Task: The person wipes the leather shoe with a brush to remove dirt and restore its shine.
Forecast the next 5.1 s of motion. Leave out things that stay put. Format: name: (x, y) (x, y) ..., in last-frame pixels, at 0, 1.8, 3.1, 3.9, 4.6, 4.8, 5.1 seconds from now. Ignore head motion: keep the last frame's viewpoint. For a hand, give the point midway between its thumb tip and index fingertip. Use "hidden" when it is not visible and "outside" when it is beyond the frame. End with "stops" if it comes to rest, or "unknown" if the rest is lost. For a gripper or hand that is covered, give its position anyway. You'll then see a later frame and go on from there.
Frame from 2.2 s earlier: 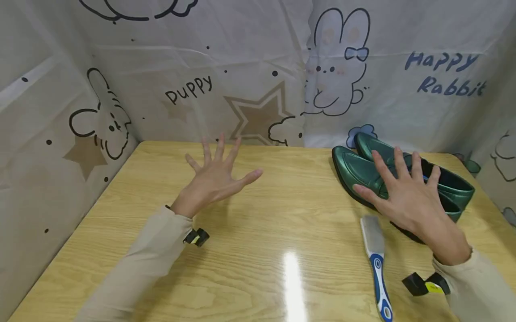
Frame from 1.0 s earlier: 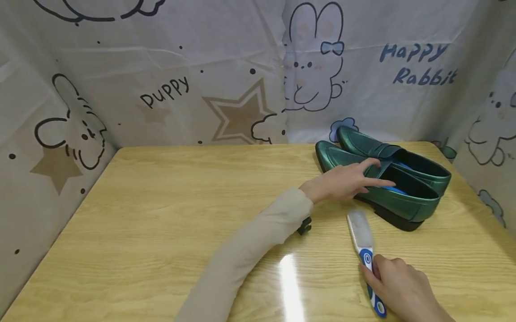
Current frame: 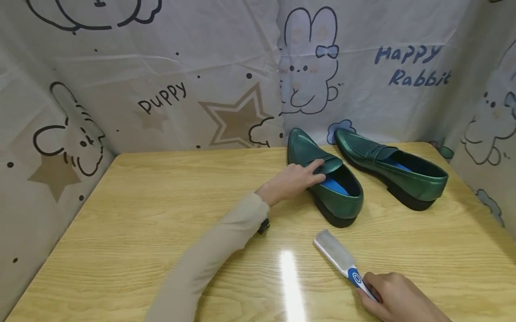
green leather loafer: (326, 177) (262, 224) (277, 201) (283, 203) (304, 208) (307, 216) (305, 212)
white and blue shoe brush: (351, 270) (345, 248) (343, 262) (330, 259) (302, 234) (295, 234) (280, 227)
left hand: (311, 178) (255, 269) (219, 181) (234, 169) (249, 178) stops
right hand: (350, 290) (343, 261) (346, 270) (329, 260) (298, 246) (286, 242) (273, 232)

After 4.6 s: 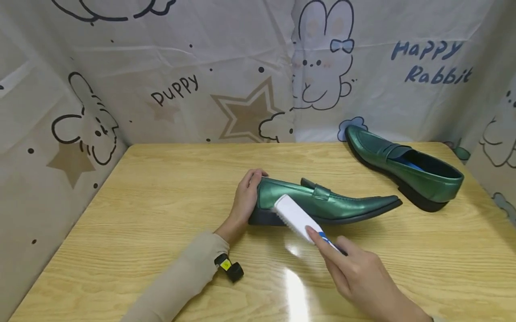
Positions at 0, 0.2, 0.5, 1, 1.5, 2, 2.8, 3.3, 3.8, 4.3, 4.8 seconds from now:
white and blue shoe brush: (313, 230) (306, 229) (290, 222) (283, 214) (274, 212) (280, 227) (281, 204) (279, 221) (280, 199) (282, 238) (273, 201)
right hand: (307, 241) (296, 237) (282, 227) (274, 222) (268, 214) (271, 231) (272, 209) (273, 225) (273, 203) (275, 238) (266, 203)

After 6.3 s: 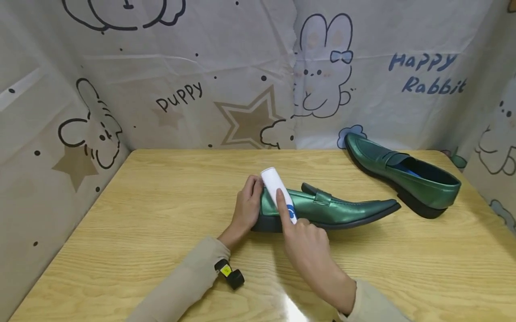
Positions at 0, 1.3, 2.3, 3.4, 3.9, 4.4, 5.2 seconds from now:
white and blue shoe brush: (286, 207) (304, 231) (310, 230) (315, 228) (316, 230) (309, 213) (316, 215)
right hand: (281, 211) (295, 234) (302, 236) (307, 235) (308, 236) (301, 221) (307, 222)

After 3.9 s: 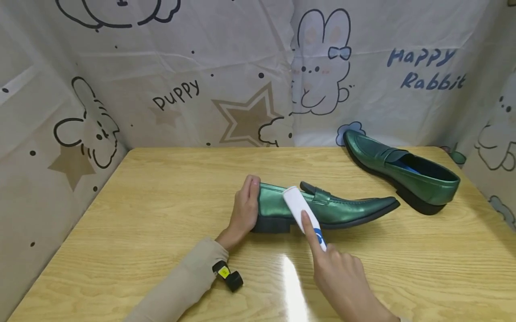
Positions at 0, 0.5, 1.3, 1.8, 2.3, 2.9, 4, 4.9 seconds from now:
white and blue shoe brush: (314, 228) (307, 211) (314, 213) (320, 221) (337, 236) (312, 197) (323, 210) (325, 210)
right hand: (307, 234) (300, 219) (306, 221) (311, 228) (325, 246) (303, 205) (315, 217) (315, 217)

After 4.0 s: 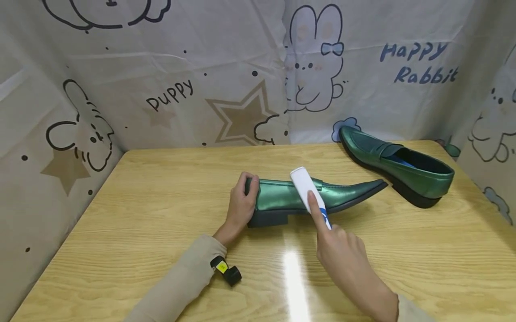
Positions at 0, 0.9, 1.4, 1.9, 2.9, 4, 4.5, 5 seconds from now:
white and blue shoe brush: (319, 207) (321, 207) (342, 219) (334, 191) (337, 209) (332, 191) (357, 230) (342, 193)
right hand: (311, 213) (311, 213) (330, 224) (323, 197) (326, 214) (323, 199) (343, 234) (332, 202)

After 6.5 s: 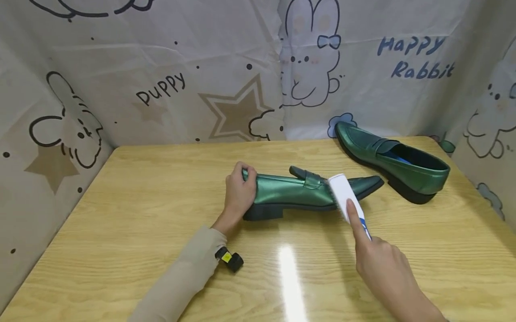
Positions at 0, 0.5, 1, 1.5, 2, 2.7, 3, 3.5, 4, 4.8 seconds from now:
green leather loafer: (306, 193) (305, 193) (306, 198) (276, 202) stops
white and blue shoe brush: (359, 216) (354, 197) (357, 217) (311, 204) (324, 212) (304, 198) (328, 220) (331, 210) (317, 193) (345, 218)
left hand: (249, 170) (248, 170) (248, 170) (223, 170) (224, 168) (222, 168) (223, 169) (221, 169) (218, 173) (222, 168)
right hand: (344, 219) (340, 202) (342, 217) (304, 210) (315, 221) (297, 206) (319, 225) (319, 215) (306, 194) (334, 221)

